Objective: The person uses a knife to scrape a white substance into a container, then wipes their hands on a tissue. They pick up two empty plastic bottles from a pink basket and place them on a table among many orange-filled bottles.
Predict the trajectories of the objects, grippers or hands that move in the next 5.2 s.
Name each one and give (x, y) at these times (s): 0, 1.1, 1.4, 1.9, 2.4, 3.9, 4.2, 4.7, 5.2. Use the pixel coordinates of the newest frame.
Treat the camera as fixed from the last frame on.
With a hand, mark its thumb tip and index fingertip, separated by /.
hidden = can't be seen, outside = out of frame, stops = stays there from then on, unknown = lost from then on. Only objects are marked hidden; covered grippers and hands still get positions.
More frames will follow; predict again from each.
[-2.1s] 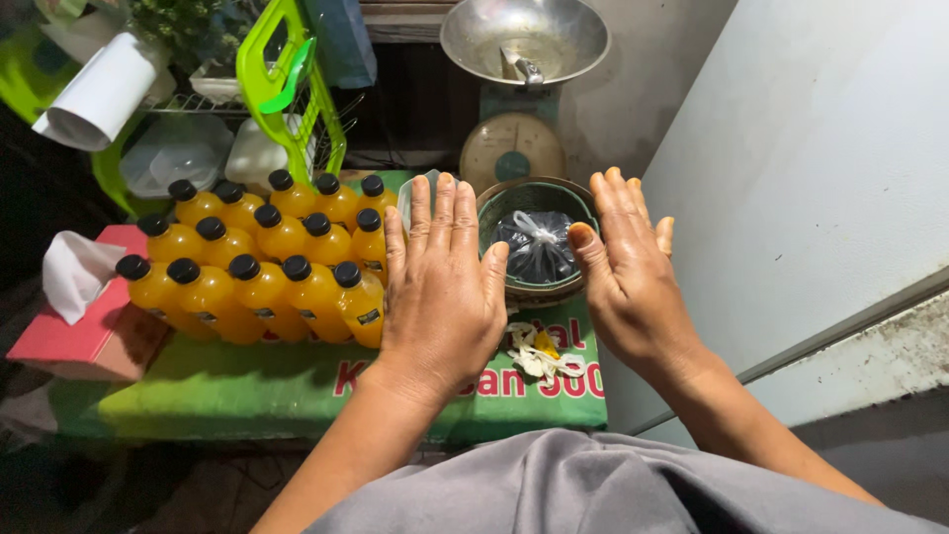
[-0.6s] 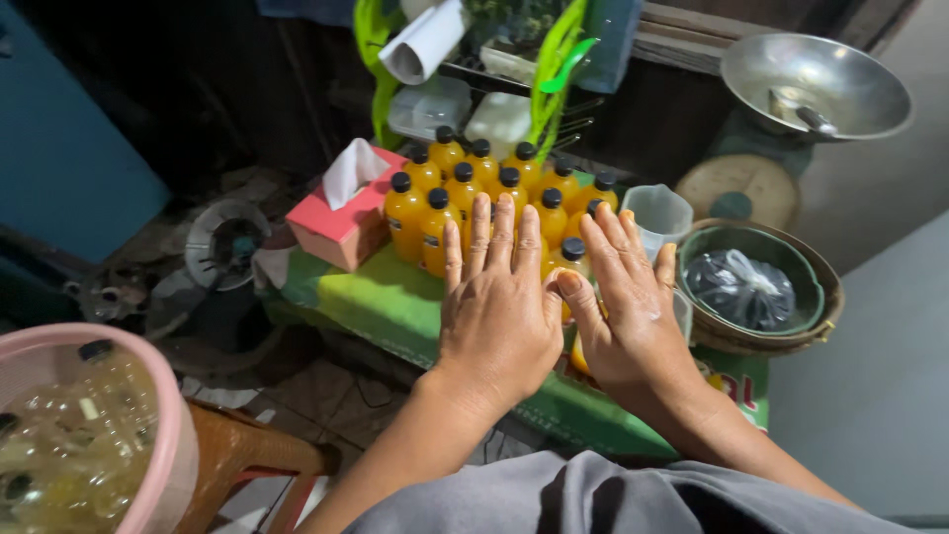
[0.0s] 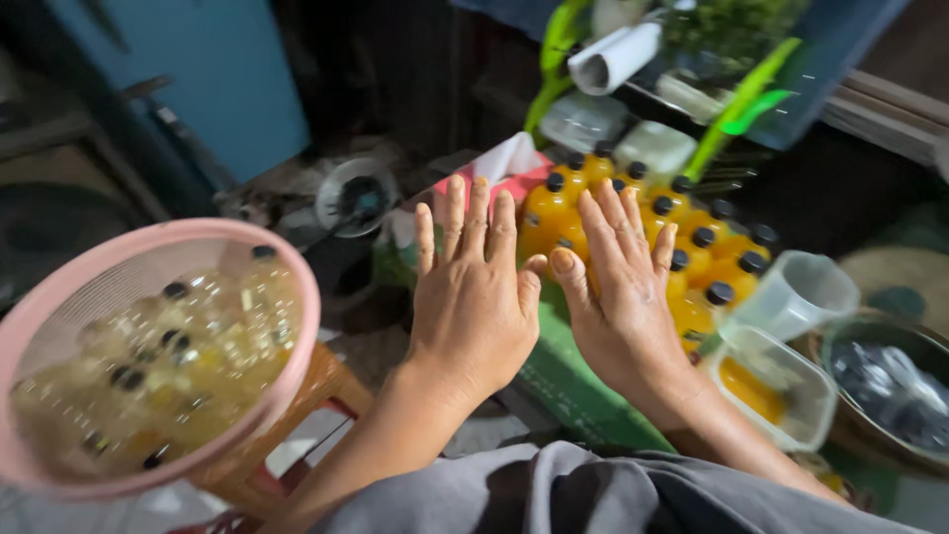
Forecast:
empty clear bottle with black cap and label: hidden hidden hidden hidden (223, 421) (215, 334) (173, 319) (135, 296) (157, 288)
empty clear bottle with black cap and label: hidden hidden hidden (287, 315) (287, 315) (306, 322) (264, 273) (248, 273) (244, 270)
left hand: (536, 267)/(497, 190) (277, 246)/(189, 208) (202, 243)/(109, 202) (169, 296)/(98, 274) (253, 391)/(192, 406) (236, 329)/(170, 336) (195, 321)/(124, 313) (141, 285)/(56, 266) (165, 268)/(84, 264)
right hand: (555, 257)/(586, 197) (300, 243)/(288, 176) (241, 234)/(238, 168) (221, 272)/(225, 211) (283, 399)/(286, 339) (339, 300)/(313, 290) (282, 242)/(280, 232) (262, 251)/(251, 222) (246, 248)/(238, 223)

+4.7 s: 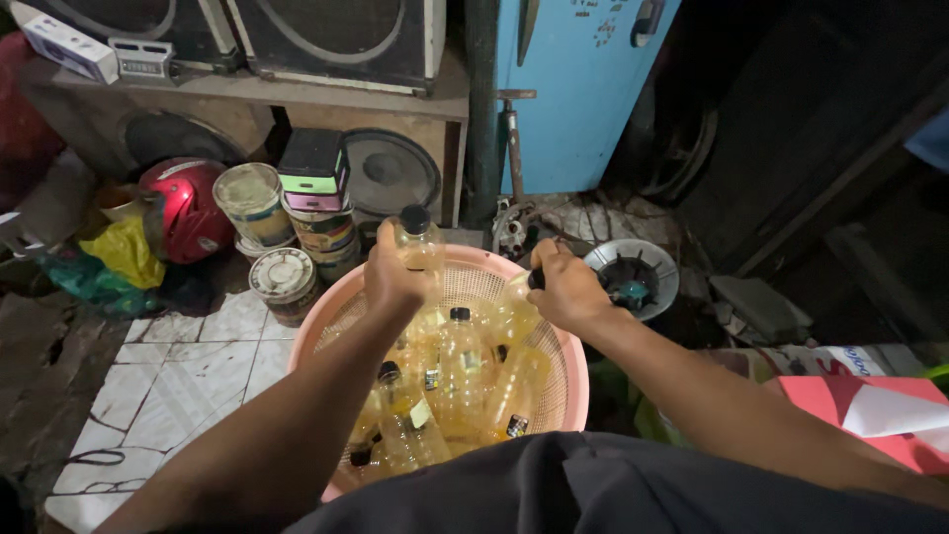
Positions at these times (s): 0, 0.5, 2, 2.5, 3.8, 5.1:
empty clear bottle with black cap and label: (418, 264) (429, 257) (445, 271) (443, 267) (427, 289) (427, 289)
empty clear bottle with black cap and label: (408, 423) (408, 423) (408, 423) (408, 423) (414, 425) (377, 313)
empty clear bottle with black cap and label: (463, 368) (463, 368) (463, 368) (463, 368) (467, 365) (461, 304)
left hand: (433, 268)/(394, 221) (451, 257)/(406, 222) (465, 268)/(436, 243) (449, 254)/(459, 257) (435, 408)/(422, 408) (399, 320)/(353, 266)
right hand: (533, 294)/(541, 264) (525, 287)/(532, 261) (514, 329)/(497, 281) (513, 332)/(511, 282) (462, 365)/(481, 372) (467, 306)/(494, 252)

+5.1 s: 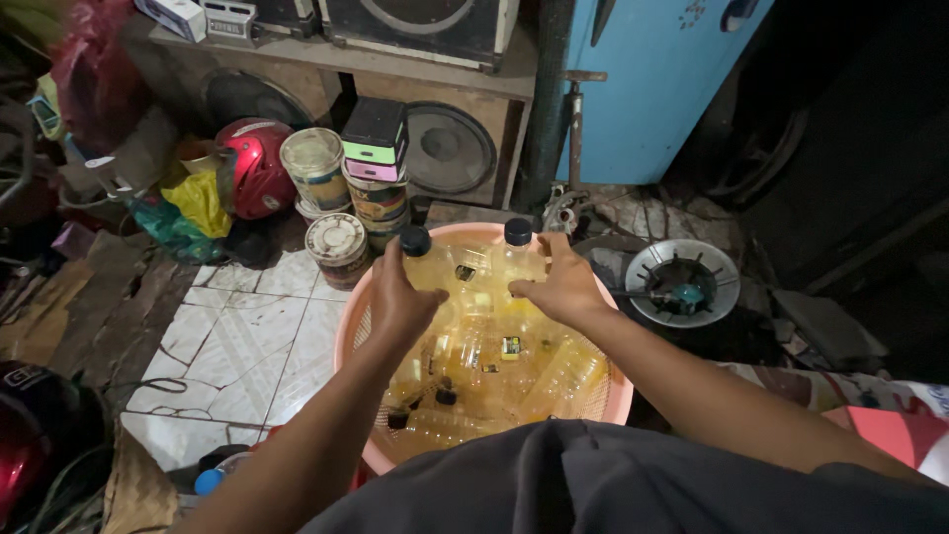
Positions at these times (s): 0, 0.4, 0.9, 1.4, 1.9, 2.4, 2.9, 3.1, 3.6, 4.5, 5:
empty clear bottle with black cap and label: (426, 285) (440, 256) (444, 253) (436, 256) (427, 262) (426, 261) (418, 256) (419, 251) (446, 289) (465, 313) (465, 313)
empty clear bottle with black cap and label: (516, 285) (514, 311) (503, 318) (494, 308) stops
empty clear bottle with black cap and label: hidden hidden hidden hidden hidden (430, 423) (450, 398) (468, 375) (501, 360) (493, 366) (493, 366)
left hand: (444, 295)/(405, 237) (455, 271)/(428, 226) (460, 273)/(439, 225) (456, 278)/(422, 219) (447, 288)/(408, 224) (447, 286)/(406, 220) (444, 279)/(400, 218) (445, 268)/(398, 210) (463, 299)/(427, 245) (464, 372)/(452, 334) (455, 448)/(457, 424)
right hand: (512, 288)/(545, 237) (513, 316)/(540, 265) (519, 306)/(530, 259) (471, 415)/(446, 383) (473, 429)/(427, 414) (465, 426)/(438, 407) (469, 405)/(448, 380) (474, 373)/(461, 347) (506, 332)/(511, 297) (524, 341)/(527, 301) (525, 450)/(518, 418)

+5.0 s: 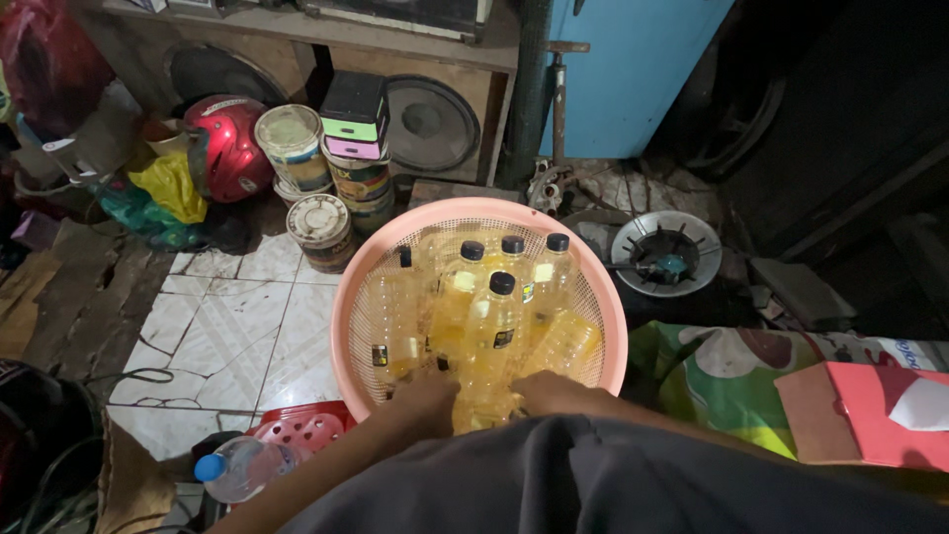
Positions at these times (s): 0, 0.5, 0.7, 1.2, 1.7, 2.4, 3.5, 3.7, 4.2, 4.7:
empty clear bottle with black cap: (472, 417) (471, 418) (469, 411) (488, 290) (470, 225) (463, 251) (489, 241) (495, 242) (433, 216) (453, 235)
empty clear bottle with black cap and label: (560, 350) (560, 350) (560, 350) (560, 350) (560, 350) (549, 364) (550, 221) (539, 218) (474, 215) (493, 230)
left hand: (450, 423)/(450, 400) (428, 421)/(438, 381) (426, 431)/(439, 386) (439, 305)/(445, 285) (469, 300)/(473, 231) (485, 294)/(484, 258) (461, 282)/(499, 239) (470, 288)/(502, 243) (422, 266)/(460, 221) (435, 283)/(473, 235)
right hand: (518, 422)/(510, 391) (516, 431)/(518, 411) (514, 427)/(515, 390) (550, 271)/(544, 250) (575, 366)/(537, 327) (565, 339)/(539, 326) (558, 271)/(538, 256) (550, 267)/(533, 253) (557, 286)/(557, 292) (547, 266)/(530, 262)

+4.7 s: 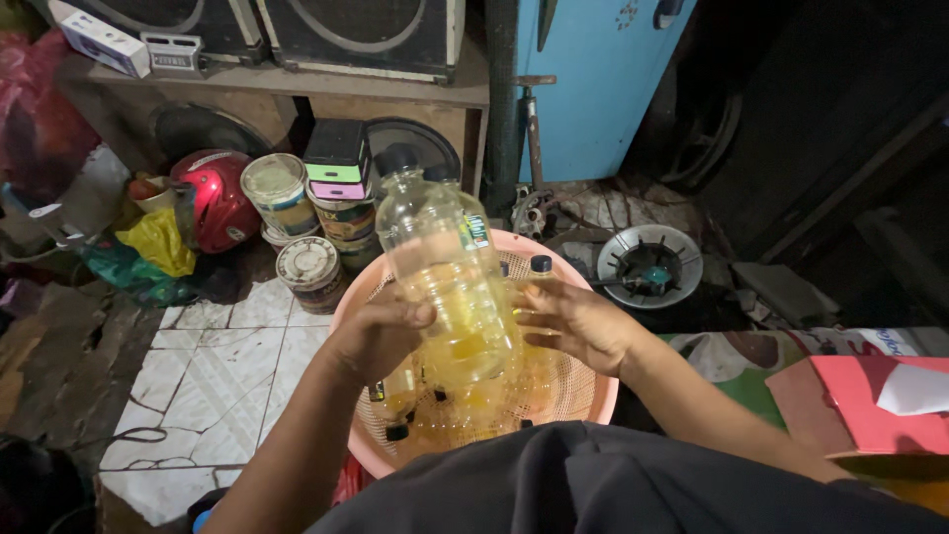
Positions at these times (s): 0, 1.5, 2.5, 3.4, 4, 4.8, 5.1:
empty clear bottle with black cap: (442, 267) (685, 359) (890, 527) outside outside (830, 482) (837, 475)
empty clear bottle with black cap and label: (477, 260) (778, 403) outside outside outside outside outside
left hand: (428, 315)/(462, 265) (644, 405)/(684, 332) outside/(854, 461) outside/(860, 532) (770, 532)/(842, 508) (794, 499)/(842, 448) (807, 495)/(855, 417)
right hand: (536, 289)/(519, 287) (738, 414)/(748, 359) outside outside outside outside outside

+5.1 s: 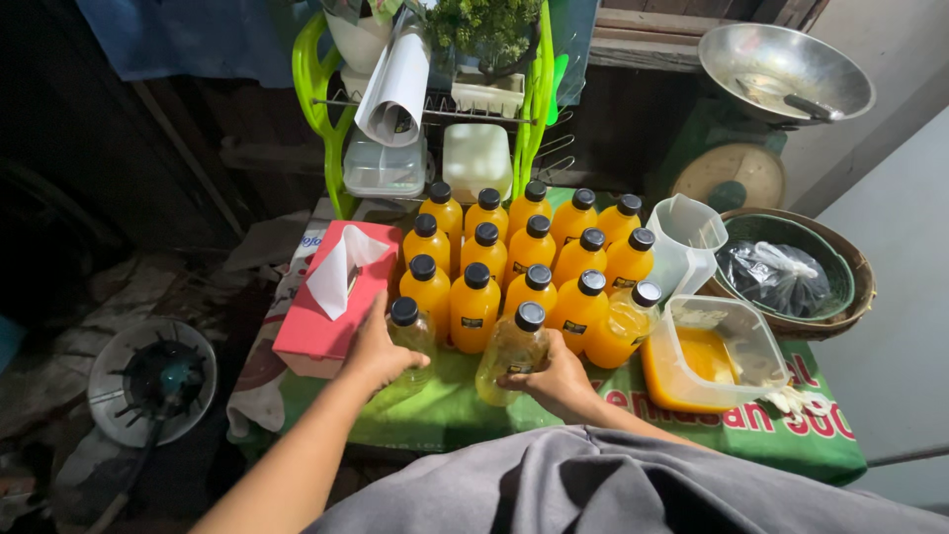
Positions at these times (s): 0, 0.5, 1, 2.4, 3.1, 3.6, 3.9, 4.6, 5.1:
empty clear bottle with black cap and label: (512, 353) (493, 336) (480, 349) hidden (466, 361) stops
left hand: (426, 353)/(380, 285) (521, 357)/(473, 311) (488, 364)/(474, 311) (393, 345)/(333, 294) outside outside outside outside outside
right hand: (501, 381)/(529, 340) (487, 383)/(506, 328) (493, 345)/(470, 312) (415, 343)/(401, 271) (213, 533)/(147, 465) outside outside outside outside

